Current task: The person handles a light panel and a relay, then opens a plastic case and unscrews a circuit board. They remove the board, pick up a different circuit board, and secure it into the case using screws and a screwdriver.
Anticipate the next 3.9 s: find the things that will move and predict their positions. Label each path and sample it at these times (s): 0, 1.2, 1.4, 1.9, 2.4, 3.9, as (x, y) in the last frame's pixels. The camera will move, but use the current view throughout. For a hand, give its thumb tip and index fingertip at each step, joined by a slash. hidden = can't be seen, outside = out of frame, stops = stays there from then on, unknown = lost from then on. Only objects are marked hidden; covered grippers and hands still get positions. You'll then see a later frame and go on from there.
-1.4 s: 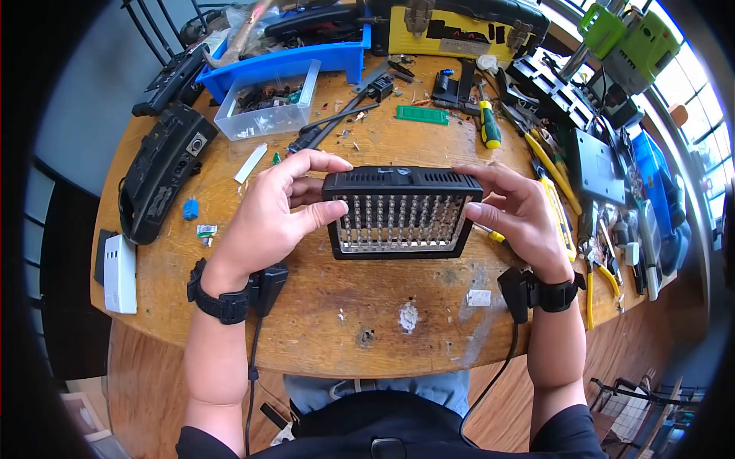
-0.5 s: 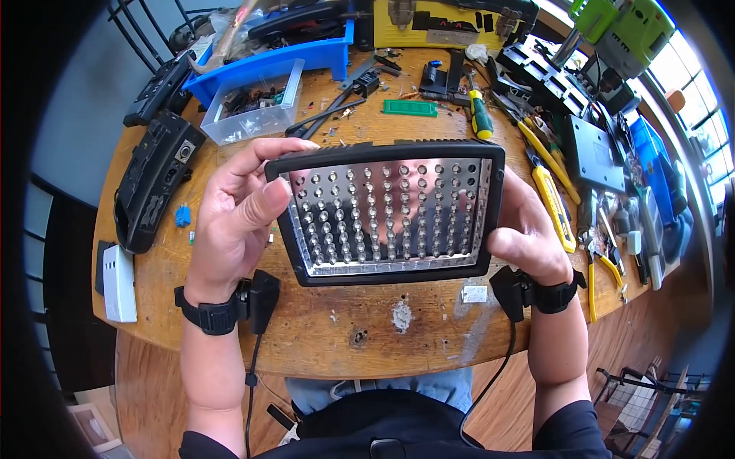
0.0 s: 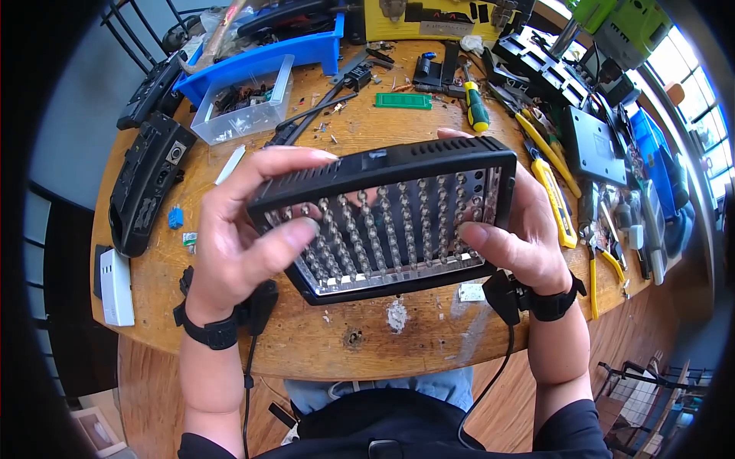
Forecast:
black LED light panel: (385, 220) (388, 237) (388, 238) (401, 237) (418, 224) (407, 205)
left hand: (310, 233)/(310, 153) (340, 268)/(344, 181) (341, 265)/(347, 180) (293, 300)/(337, 153) (346, 290)/(349, 188) (252, 151)/(361, 198)
right hand: (468, 233)/(448, 135) (472, 225)/(448, 152) (479, 225)/(448, 152) (505, 199)/(468, 161) (525, 184)/(485, 151) (520, 216)/(473, 121)

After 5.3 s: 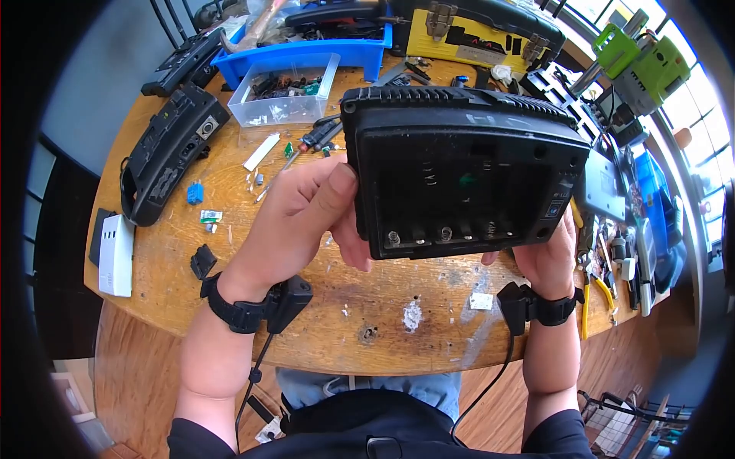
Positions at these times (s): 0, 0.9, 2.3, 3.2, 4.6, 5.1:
black LED light panel: (463, 174) (451, 172) (448, 170) (448, 163) (470, 168) (477, 177)
left hand: (344, 166)/(378, 201) (308, 138)/(362, 190) (314, 137)/(364, 189) (345, 201)/(374, 191) (375, 240)/(376, 167) (379, 243)/(381, 186)
right hand: (557, 197)/(512, 173) (540, 246)/(488, 185) (537, 247)/(487, 195) (546, 225)/(497, 198) (556, 220)/(513, 175) (557, 219)/(528, 189)

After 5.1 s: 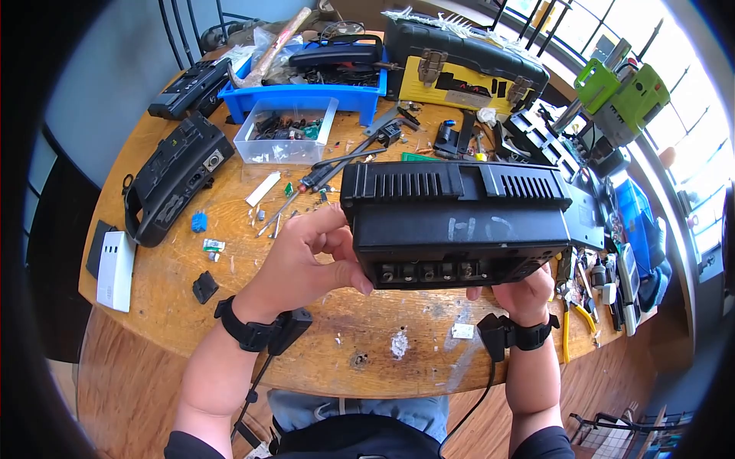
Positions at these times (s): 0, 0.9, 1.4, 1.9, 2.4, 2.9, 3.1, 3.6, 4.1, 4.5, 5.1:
black LED light panel: (455, 224) (441, 219) (441, 218) (444, 206) (414, 244) (432, 249) (427, 236) (404, 208) (403, 211) (404, 216) (408, 215)
long green and yellow screwdriver: hidden hidden hidden hidden hidden hidden hidden (488, 280) (521, 214) (608, 111) (651, 221)
left hand: (371, 279)/(373, 232) (353, 257)/(373, 212) (354, 255)/(373, 210) (363, 253)/(378, 199) (333, 229)/(367, 173) (386, 309)/(383, 167) (386, 306)/(373, 159) (375, 273)/(340, 135) (371, 277)/(348, 143) (368, 279)/(351, 153) (373, 282)/(347, 148)
right hand: (527, 256)/(501, 231) (532, 263)/(480, 221) (530, 262)/(481, 215) (519, 242)/(491, 198) (497, 244)/(483, 194) (488, 244)/(490, 184) (492, 240)/(500, 179) (496, 274)/(515, 260) (516, 222)/(518, 223) (595, 139)/(592, 106) (609, 240)/(614, 186)

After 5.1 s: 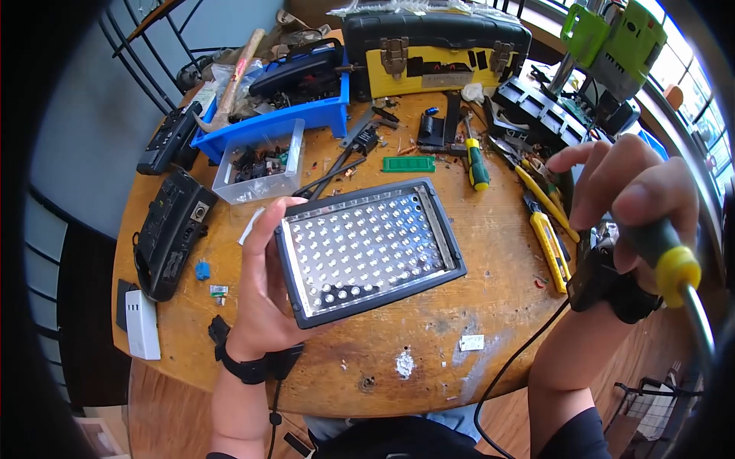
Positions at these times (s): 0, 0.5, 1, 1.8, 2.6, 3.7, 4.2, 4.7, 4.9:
black LED light panel: (367, 251) (368, 250) (369, 250) (370, 251) (367, 251) (358, 257) (356, 253) (350, 250) (347, 248)
long green and yellow screwdriver: (675, 270) (682, 316) (681, 336) (681, 353) (675, 290) hidden (529, 158) (491, 198) (487, 212)
right hand: (614, 276)/(619, 200) (618, 338)/(631, 262) (611, 348)/(617, 309) (619, 355)/(625, 336) (629, 307)/(642, 254) unknown

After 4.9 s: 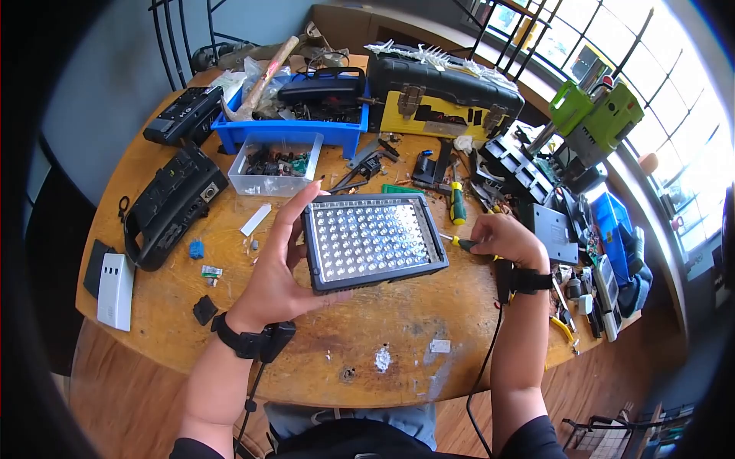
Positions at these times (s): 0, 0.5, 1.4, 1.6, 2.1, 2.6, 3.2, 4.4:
black LED light panel: (374, 242) (384, 263) (396, 278) (389, 283) (387, 283) (387, 285) (385, 287) (393, 287)
left hand: (350, 300)/(316, 185) (356, 317)/(335, 197) (333, 344)/(343, 242) (343, 344)/(350, 249) stops
right hand: (476, 253)/(475, 239) (494, 235)/(443, 219) (438, 264)/(427, 238) (432, 269)/(424, 240) (430, 272)/(421, 242) (429, 272)/(421, 243) (436, 279)/(431, 242) (453, 262)/(430, 248)

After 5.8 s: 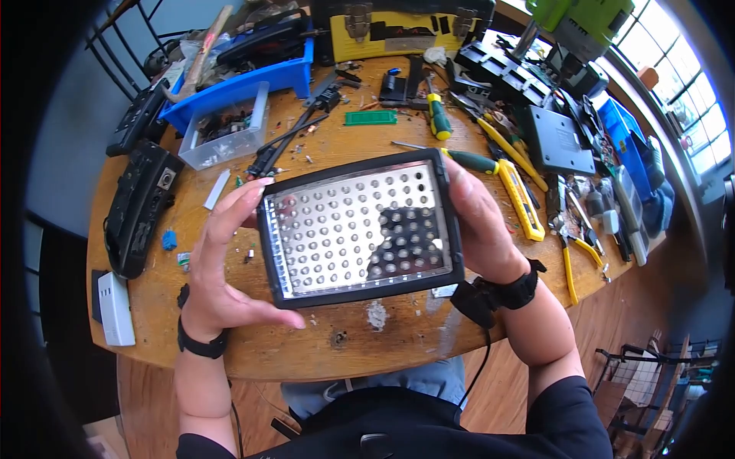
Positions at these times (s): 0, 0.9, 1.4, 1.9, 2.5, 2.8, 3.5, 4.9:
black LED light panel: (359, 229) (351, 233) (354, 234) (350, 239) (351, 241) (356, 240) (351, 243) (336, 237)
left hand: (305, 327)/(257, 190) (306, 324)/(253, 192) (306, 325)/(246, 197) (307, 323)/(242, 197) (309, 322)/(245, 208) (311, 319)/(251, 212) (308, 331)/(243, 206) (278, 265)/(246, 202)
right hand: (451, 171)/(402, 167) (469, 172)/(409, 167) (472, 178)/(411, 171) (476, 189)/(404, 158) (479, 206)/(405, 157) (484, 219)/(407, 156) (478, 207)/(404, 157) (469, 213)/(371, 181)

